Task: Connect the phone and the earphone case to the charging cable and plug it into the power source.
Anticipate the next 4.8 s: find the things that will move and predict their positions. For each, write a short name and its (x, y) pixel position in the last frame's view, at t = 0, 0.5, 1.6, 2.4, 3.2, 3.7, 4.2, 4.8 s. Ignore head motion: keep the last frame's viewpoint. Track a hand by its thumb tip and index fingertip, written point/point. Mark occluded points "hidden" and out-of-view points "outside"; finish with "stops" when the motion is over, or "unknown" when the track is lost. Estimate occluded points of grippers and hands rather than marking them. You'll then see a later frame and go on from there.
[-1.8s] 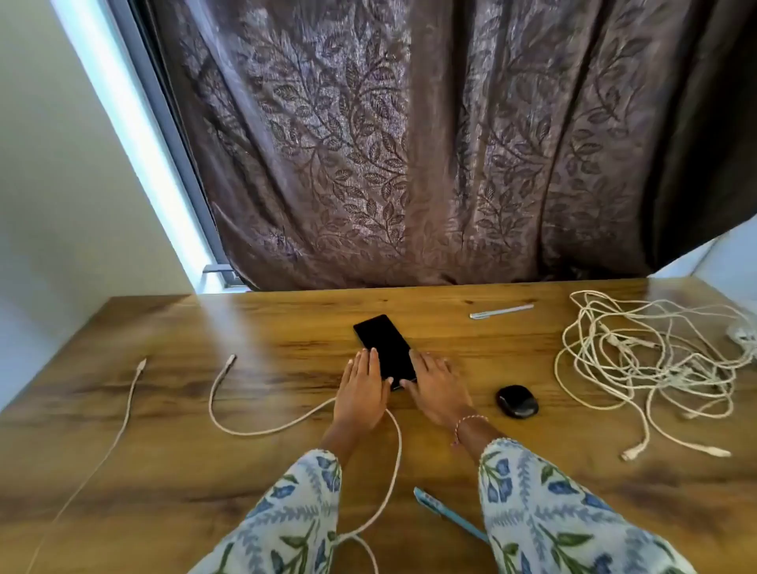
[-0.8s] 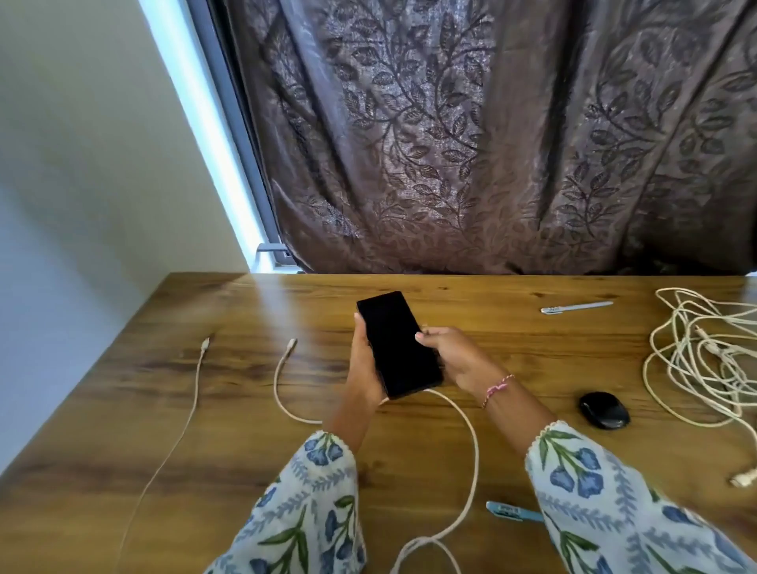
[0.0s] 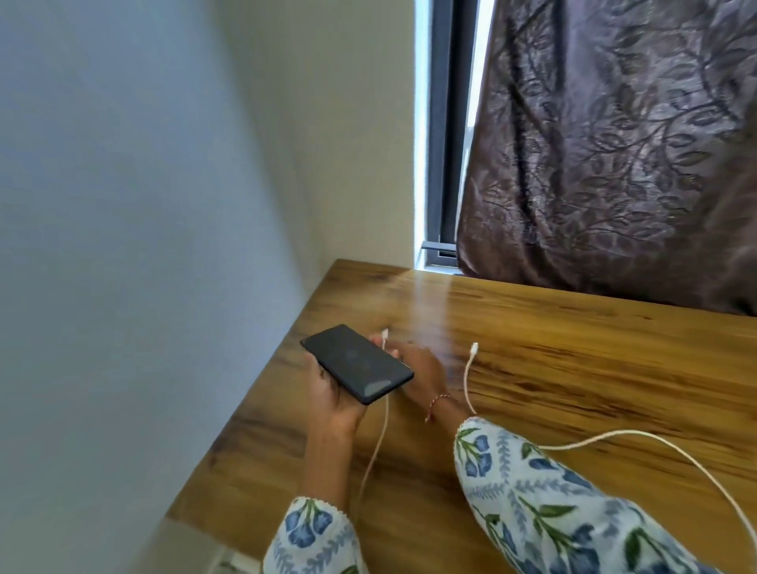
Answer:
black smartphone: (357, 362) (341, 354) (381, 363) (373, 372) (394, 357) (396, 361) (390, 356) (390, 356)
thin white charging cable: (380, 440) (416, 478) outside (464, 567) (397, 453) stops
left hand: (322, 340)/(357, 334) (300, 340)/(342, 329) (328, 353)/(375, 331) (333, 355)/(383, 348) (368, 357)/(378, 350) (367, 352)/(376, 351) (536, 358)/(532, 352) outside
right hand: (385, 352)/(376, 341) (397, 347)/(392, 335) (419, 376)/(417, 361) (401, 400)/(398, 399) (411, 364)/(405, 360) (414, 360)/(413, 362) (554, 368)/(545, 368) outside

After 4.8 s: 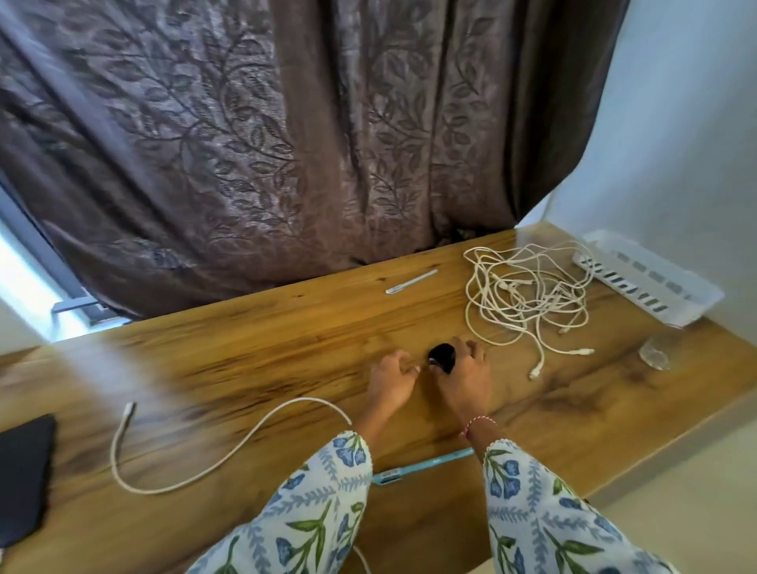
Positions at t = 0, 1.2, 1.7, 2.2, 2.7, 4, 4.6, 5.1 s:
black earphone case: (442, 356) (125, 432) outside (31, 407) (57, 412) (182, 382) (170, 402) (157, 424)
thick white charging cable: (260, 424) (260, 424) (269, 412) (258, 422) (265, 422) (279, 437) stops
left hand: (418, 366)/(410, 358) (156, 412)/(165, 404) (41, 432)/(58, 421) (70, 392)/(89, 393) (86, 396)/(102, 386) (170, 386)/(178, 378) (45, 463)/(57, 447) outside
right hand: (432, 367)/(453, 343) (182, 415)/(175, 399) (103, 427)/(118, 417) (99, 392)/(94, 394) (111, 402)/(113, 407) (209, 387)/(213, 378) (142, 408)/(141, 390) outside

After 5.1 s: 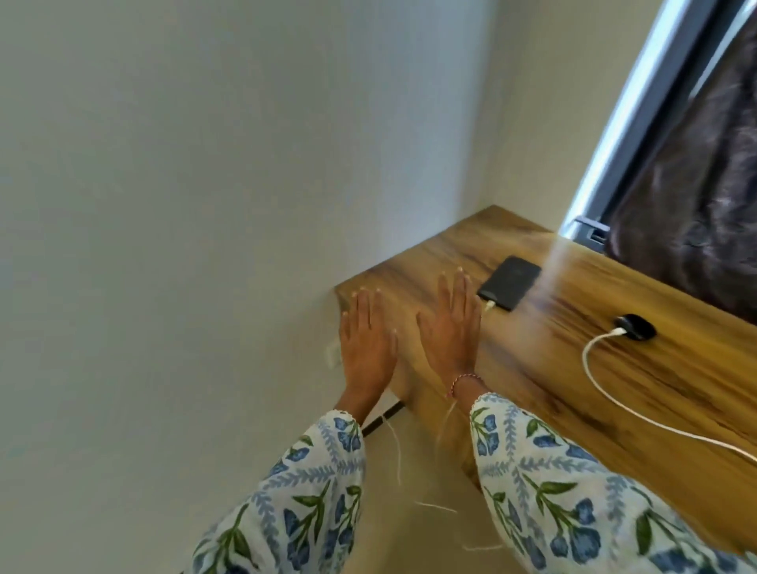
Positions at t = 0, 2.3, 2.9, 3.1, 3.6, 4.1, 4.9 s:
left hand: (390, 329)/(372, 292) (307, 388)/(292, 380) (279, 387)/(252, 366) (271, 363)/(242, 335) (379, 317)/(357, 278) (484, 293)/(464, 264) (511, 252)/(509, 275)
right hand: (420, 316)/(443, 279) (359, 362)/(364, 345) (293, 394)/(309, 364) (300, 367)/(317, 328) (414, 329)/(448, 291) (516, 314)/(553, 294) (542, 288)/(542, 291)

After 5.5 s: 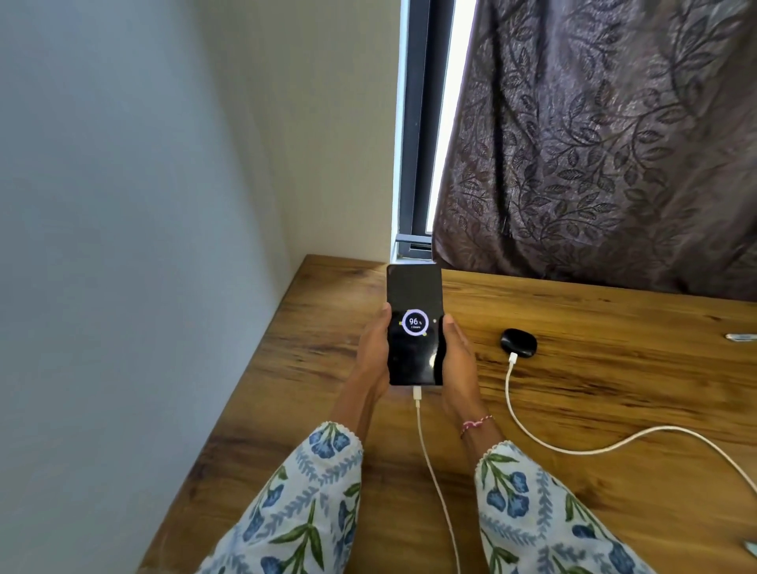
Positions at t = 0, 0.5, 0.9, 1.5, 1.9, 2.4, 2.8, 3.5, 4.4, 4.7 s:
black smartphone: (415, 324) (423, 306) (429, 302) (432, 297) (429, 299) (422, 303) (395, 334) (381, 359) stops
left hand: (390, 306)/(413, 317) (395, 286)/(417, 291) (399, 283)/(424, 285) (402, 277)/(428, 280) (396, 278)/(422, 280) (392, 282)/(420, 288) (375, 320)/(385, 326) (360, 347)/(359, 346) (493, 325)/(501, 325) (512, 338)/(516, 333)
right hand: (440, 313)/(426, 308) (452, 302)/(430, 289) (459, 295)/(433, 286) (461, 289)/(437, 278) (459, 289)/(434, 280) (449, 291)/(425, 285) (411, 326)/(404, 326) (398, 349)/(396, 349) (549, 347)/(540, 338) (539, 349)/(536, 336)

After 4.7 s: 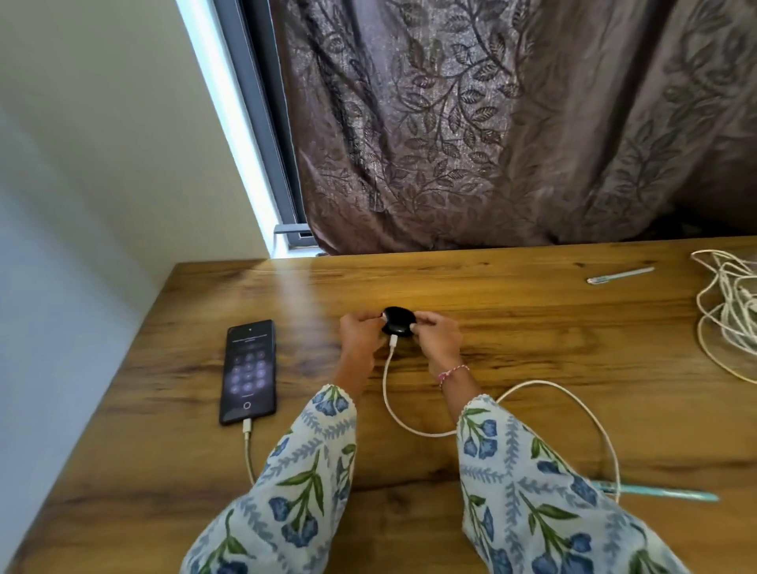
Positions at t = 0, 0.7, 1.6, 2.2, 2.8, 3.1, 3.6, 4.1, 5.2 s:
black earphone case: (399, 321) (449, 220) (442, 159) (445, 161) (444, 165) (447, 168) (446, 169) (444, 172) (434, 175)
thick white charging cable: (515, 387) (506, 407) (483, 385) (487, 393) (492, 400) (496, 405) (497, 412) stops
left hand: (383, 322)/(386, 316) (428, 237)/(425, 210) (418, 188)/(411, 148) (421, 188)/(414, 149) (418, 192)/(413, 154) (420, 195)/(414, 156) (426, 197)/(414, 159) (423, 201)/(412, 162) (415, 204)/(407, 165)
right hand: (411, 328)/(411, 314) (473, 234)/(474, 195) (471, 177)/(479, 127) (474, 178)/(479, 129) (473, 183)/(481, 131) (476, 184)/(480, 134) (476, 187)/(482, 136) (472, 190)/(484, 140) (465, 193)/(472, 145)

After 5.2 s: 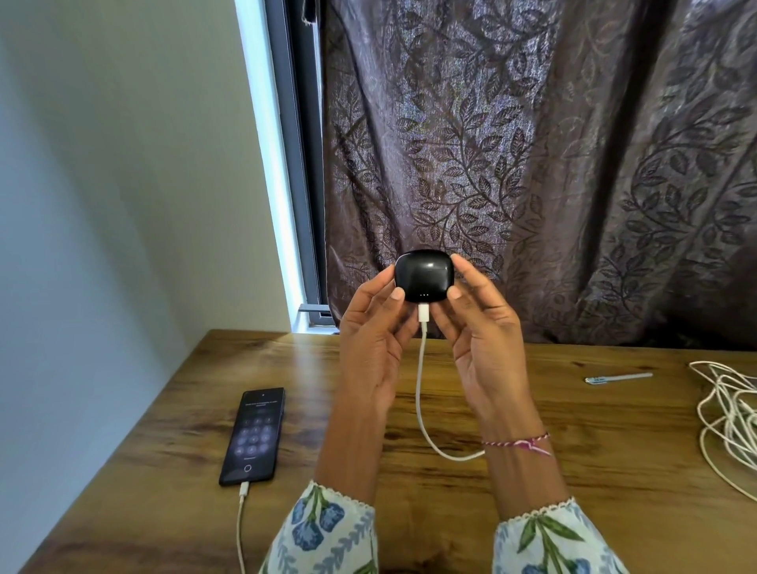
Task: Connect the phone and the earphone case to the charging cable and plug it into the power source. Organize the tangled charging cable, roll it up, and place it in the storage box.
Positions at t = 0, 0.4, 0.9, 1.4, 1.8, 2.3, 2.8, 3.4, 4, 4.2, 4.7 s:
black earphone case: (423, 276) (409, 303) (381, 372) (371, 396) stops
thick white charging cable: (450, 457) (445, 479) (448, 496) (439, 514) (550, 474) (550, 474) (550, 474) (550, 474) (550, 474) (550, 474) hidden
tangled white charging cable: (729, 414) (729, 414) (729, 414) (729, 414) (729, 414) (729, 414) (729, 414) outside outside outside outside
left hand: (407, 295)/(403, 267) (392, 318)/(388, 291) (370, 387)/(371, 357) (359, 408)/(357, 388) (370, 392)/(365, 368) (552, 431)/(539, 400) outside/(733, 444) outside outside outside outside
right hand: (445, 290)/(449, 257) (421, 325)/(426, 281) (391, 389)/(390, 355) (380, 406)/(380, 385) (411, 399)/(412, 377) (580, 444)/(576, 409) outside outside outside outside outside

